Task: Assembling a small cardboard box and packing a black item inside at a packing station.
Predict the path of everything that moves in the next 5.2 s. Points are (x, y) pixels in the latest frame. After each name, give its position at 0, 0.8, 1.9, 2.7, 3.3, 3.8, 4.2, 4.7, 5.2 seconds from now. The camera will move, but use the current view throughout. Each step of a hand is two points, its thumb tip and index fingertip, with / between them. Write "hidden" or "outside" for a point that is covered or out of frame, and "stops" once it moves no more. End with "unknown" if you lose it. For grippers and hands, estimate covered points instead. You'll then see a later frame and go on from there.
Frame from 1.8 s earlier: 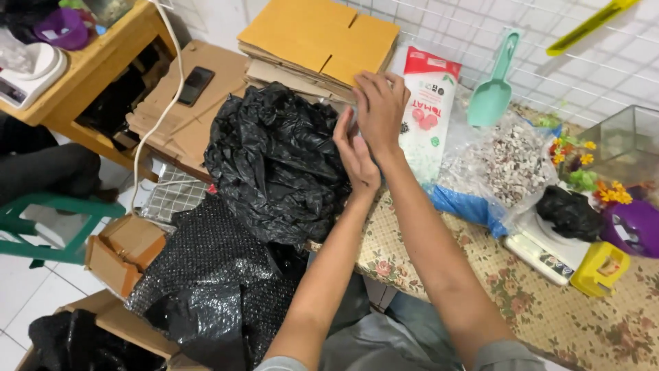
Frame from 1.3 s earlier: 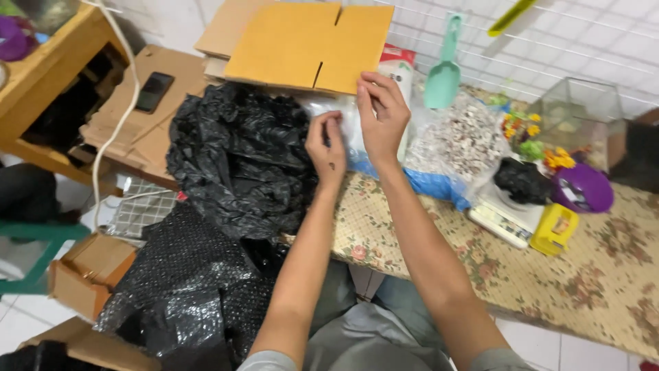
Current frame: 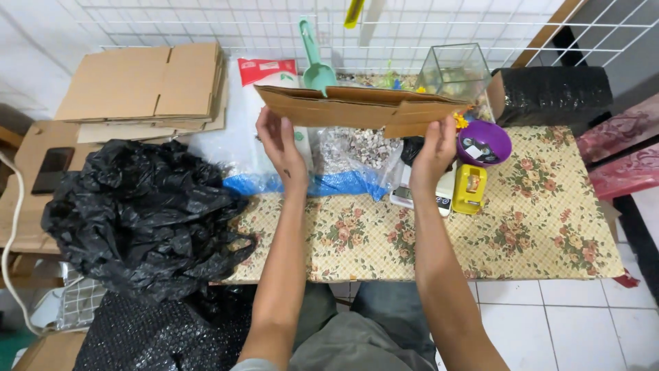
small yellow-brown cardboard box: (362, 109) (356, 111) (369, 132) (370, 121) (368, 119) (355, 132) (365, 129) (369, 135) (362, 136)
left hand: (284, 120)/(270, 104) (275, 153)/(286, 130) (287, 152)/(300, 112) (326, 153)/(303, 117) (289, 150)/(300, 122) (318, 150)/(299, 126) (323, 160)/(323, 125) (320, 151)/(329, 131) (318, 150)/(316, 107)
right hand: (436, 122)/(449, 111) (413, 139)/(430, 119) (448, 133)/(438, 101) (458, 145)/(442, 104) (450, 143)/(430, 105) (401, 151)/(414, 108) (442, 143)/(424, 101) (444, 136)/(429, 101) (433, 141)/(426, 120)

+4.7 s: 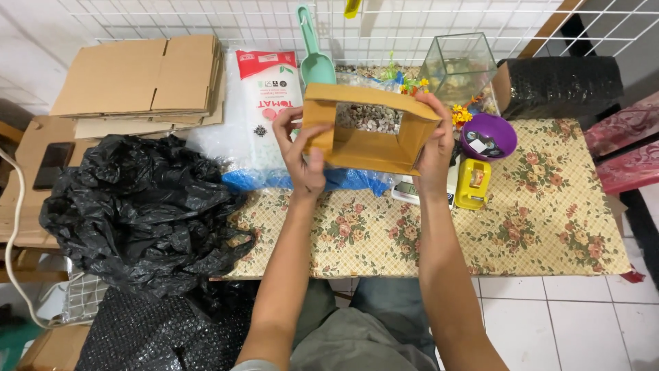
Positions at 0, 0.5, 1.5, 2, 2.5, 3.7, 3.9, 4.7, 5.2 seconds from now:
small yellow-brown cardboard box: (369, 130) (362, 131) (359, 122) (365, 124) (353, 120) (370, 100) (365, 91) stops
left hand: (319, 146)/(328, 125) (317, 145)/(315, 100) (327, 152)/(316, 107) (327, 150)/(323, 113) (306, 127)/(299, 124) (322, 133)/(302, 99) (317, 130)/(292, 96) (310, 131)/(289, 108) (295, 125)/(290, 102)
right hand: (447, 131)/(432, 94) (435, 136)/(429, 114) (422, 122)/(412, 108) (413, 121)/(421, 104) (390, 134)/(404, 97) (417, 122)/(438, 98) (418, 131)/(440, 99) (396, 134)/(413, 119) (447, 135)/(421, 109)

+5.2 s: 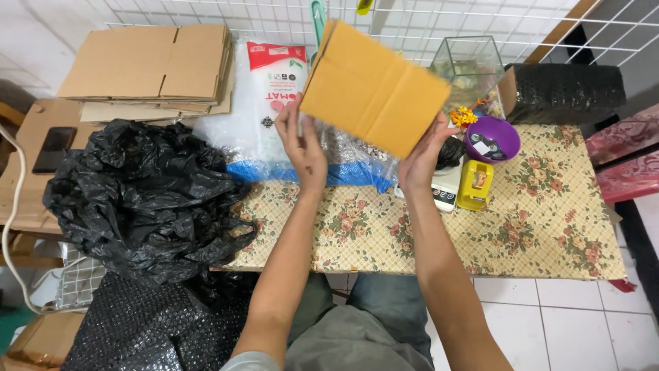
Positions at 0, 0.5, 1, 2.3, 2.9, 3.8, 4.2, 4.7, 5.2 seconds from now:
small yellow-brown cardboard box: (375, 89) (353, 128) (368, 119) (368, 104) (364, 105) (357, 109) stops
left hand: (306, 116)/(301, 94) (282, 112)/(293, 97) (331, 111)/(334, 95) (346, 139)/(342, 138) (332, 120)/(346, 103) (338, 83)/(351, 74) (371, 103)/(377, 77) (369, 142)/(367, 135) (359, 137)/(372, 133)
right hand: (456, 133)/(431, 106) (430, 143)/(396, 121) (404, 154)/(386, 123) (394, 157)/(390, 128) (373, 135)/(387, 111) (360, 144)/(375, 106) (370, 142)/(382, 106) (392, 149)/(380, 104) (377, 164)/(387, 106)

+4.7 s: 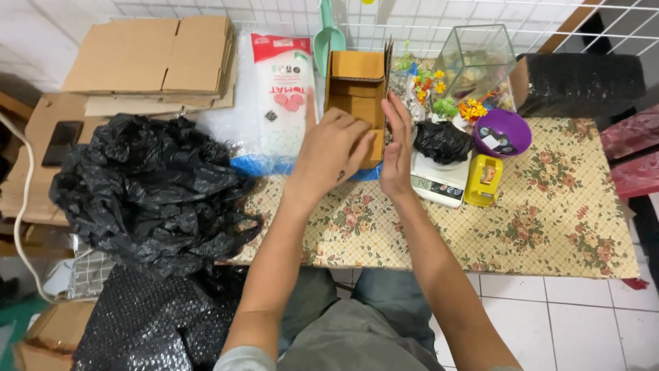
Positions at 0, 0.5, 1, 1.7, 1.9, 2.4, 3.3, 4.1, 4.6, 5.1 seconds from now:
small yellow-brown cardboard box: (356, 107) (360, 108) (356, 106) (357, 105) (355, 105) (352, 105) (351, 107) (356, 112) (346, 113) (347, 117)
left hand: (373, 137)/(371, 130) (362, 132)/(376, 128) (364, 83)/(378, 70) (381, 142)/(378, 144) (377, 164)/(374, 171) (337, 159)/(343, 146) (345, 138)/(352, 127) (352, 89)/(352, 52) (330, 83)/(339, 47) (325, 90)/(343, 53)
right hand: (397, 144)/(384, 98) (381, 160)/(392, 100) (378, 150)/(389, 102) (401, 148)/(387, 97) (397, 139)/(385, 97) (390, 146)/(356, 108) (365, 132)/(352, 119) (362, 117)/(361, 116) (353, 71)/(347, 53) (349, 64)/(350, 58)

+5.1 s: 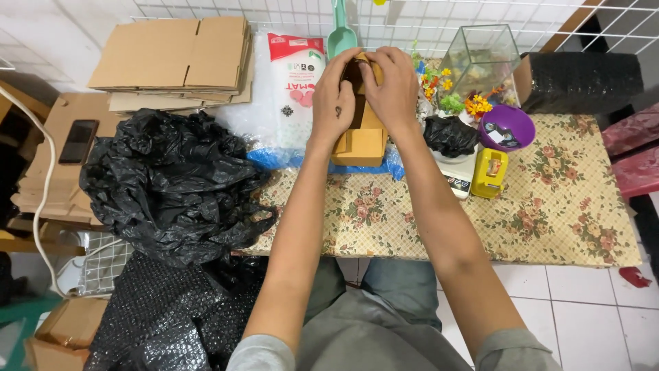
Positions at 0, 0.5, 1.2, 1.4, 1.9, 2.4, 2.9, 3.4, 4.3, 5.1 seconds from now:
small yellow-brown cardboard box: (361, 111) (360, 114) (361, 112) (362, 110) (362, 110) (366, 110) (356, 115) (329, 86) (383, 93) (378, 82)
left hand: (342, 86)/(359, 50) (344, 86)/(360, 67) (352, 89)/(364, 70) (359, 92)/(360, 72) (355, 87)/(358, 76) (354, 89)/(345, 48) (324, 82)/(321, 58) (312, 86)/(291, 75) (325, 93)/(320, 69) (335, 102)/(323, 77)
right hand: (364, 61)/(365, 56) (370, 63)/(366, 56) (373, 58)/(365, 51) (369, 60)/(366, 56) (365, 65)/(362, 59) (379, 87)/(388, 58) (376, 106)/(378, 74) (406, 111)/(400, 69) (448, 90)/(443, 62) (437, 87)/(441, 65)

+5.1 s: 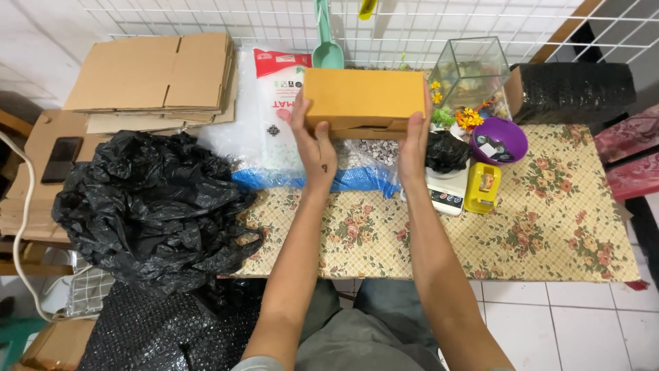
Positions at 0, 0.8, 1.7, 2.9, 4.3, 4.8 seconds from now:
small yellow-brown cardboard box: (364, 103) (366, 107) (374, 144) (365, 157) (375, 124) (375, 124)
left hand: (319, 124)/(306, 99) (299, 126)/(297, 96) (339, 175)/(334, 122) (315, 150)/(321, 136) (323, 122)/(314, 110) (420, 182)/(435, 174)
right hand: (424, 108)/(429, 82) (439, 112)/(420, 91) (406, 139)/(416, 109) (417, 169)/(429, 126) (471, 120)/(465, 115) (428, 158)/(445, 132)

